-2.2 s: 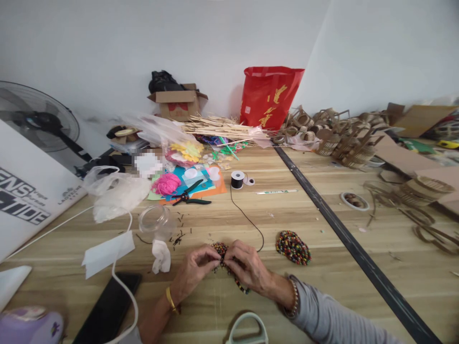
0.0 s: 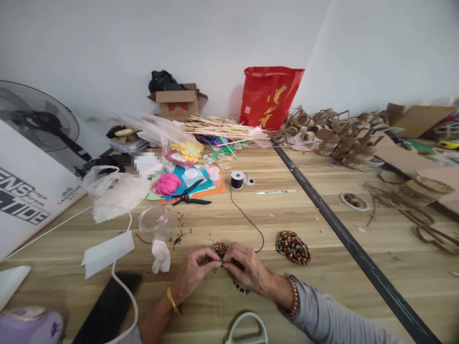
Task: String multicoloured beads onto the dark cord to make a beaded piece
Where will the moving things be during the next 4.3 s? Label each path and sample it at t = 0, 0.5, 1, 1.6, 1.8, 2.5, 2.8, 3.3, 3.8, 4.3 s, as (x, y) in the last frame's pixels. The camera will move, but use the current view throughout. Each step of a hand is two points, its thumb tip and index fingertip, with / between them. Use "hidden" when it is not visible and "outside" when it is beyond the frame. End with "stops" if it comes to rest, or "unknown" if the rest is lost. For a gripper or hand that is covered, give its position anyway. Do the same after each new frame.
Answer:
left hand: (221, 264)/(219, 264) (221, 264)/(218, 268) (221, 264)/(219, 269) (219, 261)/(217, 266) (220, 262)/(217, 267) (221, 263)/(219, 269) (220, 264)/(219, 269) (219, 262)/(218, 267) (216, 258)/(214, 264) (211, 266)/(213, 270)
right hand: (224, 264)/(224, 267) (224, 265)/(224, 266) (223, 267)/(224, 268) (229, 273)/(237, 279) (224, 270)/(227, 269) (222, 268)/(223, 269) (222, 267)/(222, 270) (222, 264)/(222, 269) stops

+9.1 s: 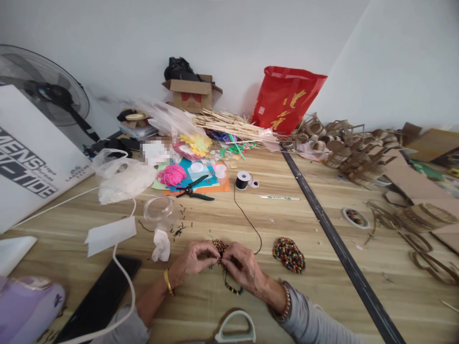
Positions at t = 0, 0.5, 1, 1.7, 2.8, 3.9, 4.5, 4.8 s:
left hand: (218, 260)/(220, 262) (218, 261)/(220, 262) (218, 259)/(219, 260) (218, 260)/(219, 261) (219, 262)/(218, 264) (220, 260)/(218, 264) (211, 264)/(211, 269) (210, 264)/(210, 271)

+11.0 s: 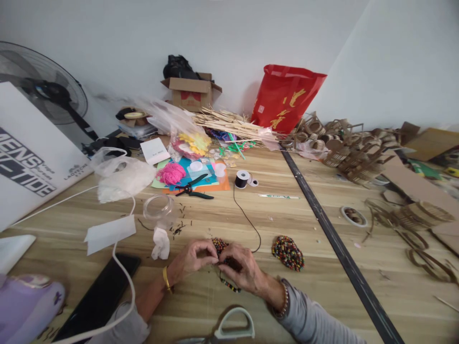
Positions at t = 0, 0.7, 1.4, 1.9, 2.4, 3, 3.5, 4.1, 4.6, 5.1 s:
dark cord strung with multicoloured beads: (228, 283) (230, 281) (231, 281) (231, 280) (231, 280) (232, 278) (234, 273) stops
right hand: (220, 267)/(219, 263) (221, 262)/(219, 265) (221, 262)/(219, 263) (223, 259)/(221, 263) (224, 257)/(222, 261) (224, 257)/(223, 261) (227, 248)/(228, 252) (232, 243)/(235, 247) (230, 247)/(233, 250) (223, 254)/(224, 256)

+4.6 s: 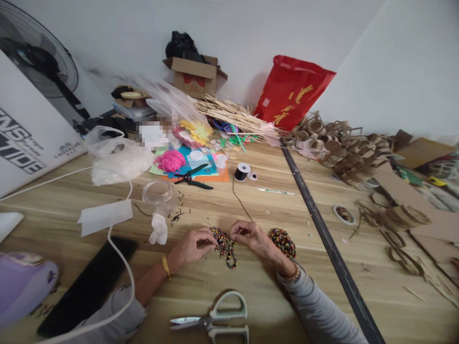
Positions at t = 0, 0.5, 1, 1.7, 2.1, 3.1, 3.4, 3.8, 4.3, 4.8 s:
dark cord strung with multicoloured beads: (231, 256) (230, 256) (229, 256) (230, 257) (227, 254) (217, 277) stops
left hand: (214, 245)/(217, 248) (217, 246)/(221, 248) (222, 245)/(223, 251) (224, 249)/(224, 252) (221, 252)/(218, 255) (222, 259)/(224, 260) (224, 257)/(224, 259) (228, 255)/(223, 258) (227, 254)/(223, 259) (224, 264)/(222, 264)
right hand: (230, 235)/(231, 238) (222, 241)/(223, 243) (221, 240)/(222, 242) (250, 241)/(249, 245) (250, 249)/(250, 253) (225, 264)/(227, 262) (222, 261)/(225, 258) stops

